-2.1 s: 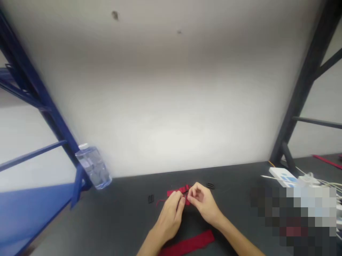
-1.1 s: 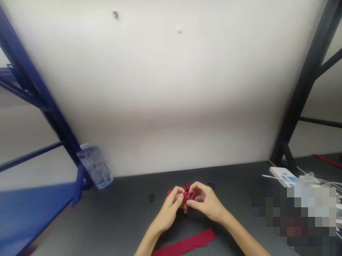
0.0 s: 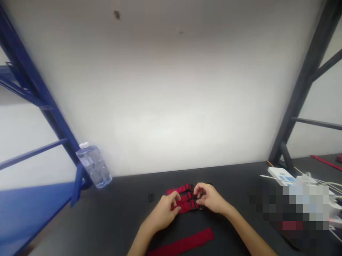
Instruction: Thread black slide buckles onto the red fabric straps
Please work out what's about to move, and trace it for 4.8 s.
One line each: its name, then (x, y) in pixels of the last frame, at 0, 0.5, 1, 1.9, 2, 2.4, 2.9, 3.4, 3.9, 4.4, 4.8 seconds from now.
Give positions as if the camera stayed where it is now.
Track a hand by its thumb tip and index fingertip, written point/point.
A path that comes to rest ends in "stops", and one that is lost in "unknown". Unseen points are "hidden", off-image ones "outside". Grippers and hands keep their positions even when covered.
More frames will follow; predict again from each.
red fabric strap: (183, 244) (183, 244) (183, 244) (183, 244) (183, 244) (182, 242) (177, 233) (167, 212) (171, 210) (180, 203) (182, 201)
black D-ring: (210, 185) (210, 185) (210, 185) (210, 185) (210, 185) (209, 185) (208, 186) (192, 196) (191, 195) (190, 198) (189, 199)
left hand: (178, 208)/(181, 203) (173, 210)/(173, 209) (176, 207)/(177, 204) (196, 222)/(191, 219) (206, 241)/(198, 227) (213, 253)/(204, 231) (206, 240)/(201, 230) (187, 197)/(186, 198) (190, 200)/(189, 201) (192, 201)/(192, 203) (189, 199)/(185, 197)
right hand: (200, 203)/(196, 196) (195, 206)/(195, 198) (197, 204)/(199, 199) (214, 184)/(211, 180) (213, 185)/(211, 179) (211, 189)/(210, 185) (209, 186)/(209, 185) (194, 190)/(193, 189) (192, 191)/(193, 193) (189, 194)/(191, 196) (191, 192)/(193, 195)

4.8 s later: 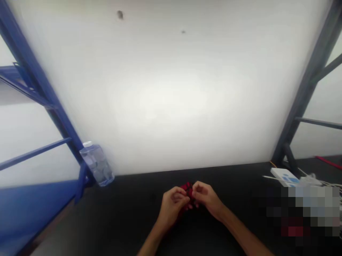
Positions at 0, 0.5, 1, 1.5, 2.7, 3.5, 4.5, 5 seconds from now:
red fabric strap: (186, 200) (198, 195) (191, 201) (192, 191) (192, 202) (187, 204) (197, 204) (196, 205)
black slide buckle: (153, 197) (153, 197) (153, 197) hidden (183, 201) (192, 204) (187, 202) (188, 203)
left hand: (191, 198)/(188, 197) (192, 199)/(186, 195) (193, 201)/(189, 197) (155, 197)/(153, 189) (184, 199)/(185, 194) (191, 207)/(188, 200) (189, 200)/(185, 196) (189, 201)/(186, 197)
right hand: (193, 191)/(196, 194) (210, 182)/(214, 185) (196, 200)/(194, 198) (198, 191)/(201, 194) (195, 198)/(198, 199) (192, 199)/(192, 200) (195, 201)/(198, 196) (197, 204)/(197, 199)

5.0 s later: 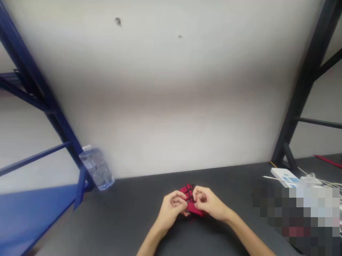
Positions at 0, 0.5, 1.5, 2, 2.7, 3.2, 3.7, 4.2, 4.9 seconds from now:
red fabric strap: (194, 208) (194, 210) (182, 216) (181, 218) (196, 215) (196, 215) (196, 211) (190, 204) (184, 211)
black slide buckle: (188, 206) (190, 207) (194, 213) (192, 215) (193, 215) (193, 215) (191, 209) (186, 205) (188, 208)
left hand: (189, 204)/(186, 200) (191, 207)/(188, 200) (174, 219)/(168, 208) (172, 224)/(168, 210) (191, 225)/(185, 213) (194, 226)/(190, 215) (192, 221)/(187, 212) (187, 207)/(187, 211) (187, 203)/(186, 212)
right hand: (197, 207)/(197, 202) (193, 206)/(195, 203) (196, 223)/(195, 212) (194, 228)/(193, 213) (211, 207)/(213, 203) (213, 214)/(211, 206) (206, 208)/(206, 204) (205, 204)/(199, 203) (191, 204)/(194, 209)

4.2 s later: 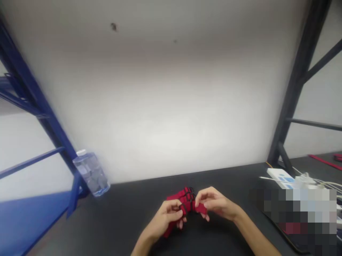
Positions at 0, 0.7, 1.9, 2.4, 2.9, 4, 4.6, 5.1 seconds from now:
red fabric strap: (188, 209) (182, 216) (187, 212) (186, 220) (187, 217) (185, 208) (185, 208) (183, 206)
black slide buckle: (183, 210) (186, 213) (189, 206) hidden hidden (187, 205) stops
left hand: (185, 212)/(185, 216) (185, 208)/(184, 217) (188, 209)/(188, 205) (188, 211)/(189, 212) (191, 213)/(192, 207) (190, 212)/(187, 203) (191, 212)/(191, 203) (188, 208)/(188, 197)
right hand: (203, 208)/(197, 207) (189, 209)/(192, 214) (190, 202)/(189, 200) (188, 207)/(190, 211) (189, 207)/(192, 211) (189, 199)/(195, 201) (187, 200)/(195, 202) (189, 202)/(188, 198)

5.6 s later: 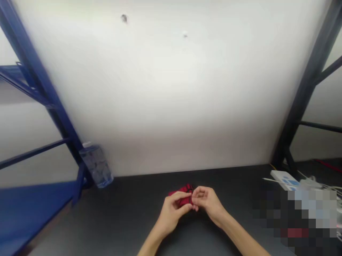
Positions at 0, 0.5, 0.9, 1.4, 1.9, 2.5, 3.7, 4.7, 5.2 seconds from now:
red fabric strap: (185, 202) (184, 203) (182, 201) (183, 199) (185, 199) (187, 198) (185, 203) (183, 214) (183, 216)
black slide buckle: (191, 201) (190, 202) hidden hidden hidden hidden (191, 202) (192, 212) (193, 212)
black D-ring: hidden hidden hidden hidden hidden hidden (199, 200) (201, 213) (200, 211)
left hand: (192, 206)/(192, 196) (193, 209)/(192, 197) (189, 203)/(185, 191) (187, 200)/(186, 203) (188, 198)/(187, 205) (184, 195)/(184, 202) (179, 207)/(179, 190) (177, 220)/(175, 208) (175, 217)/(172, 209)
right hand: (191, 200)/(194, 197) (190, 199)/(197, 189) (188, 200)/(188, 194) (190, 199)/(190, 190) (187, 208)/(188, 194) (190, 205)/(188, 195) (200, 199)/(199, 188) (205, 211)/(200, 202) (206, 210)/(201, 202)

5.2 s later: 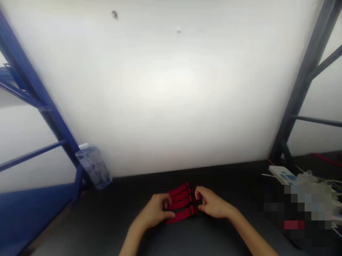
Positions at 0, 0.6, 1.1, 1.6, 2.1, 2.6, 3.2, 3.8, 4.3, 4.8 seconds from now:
left hand: (174, 216)/(171, 208) (174, 214)/(170, 209) (172, 200)/(169, 202) (163, 187)/(161, 179) stops
right hand: (204, 208)/(200, 201) (206, 211)/(201, 202) (205, 191)/(205, 189) (202, 186)/(203, 177) (203, 186)/(204, 177) unknown

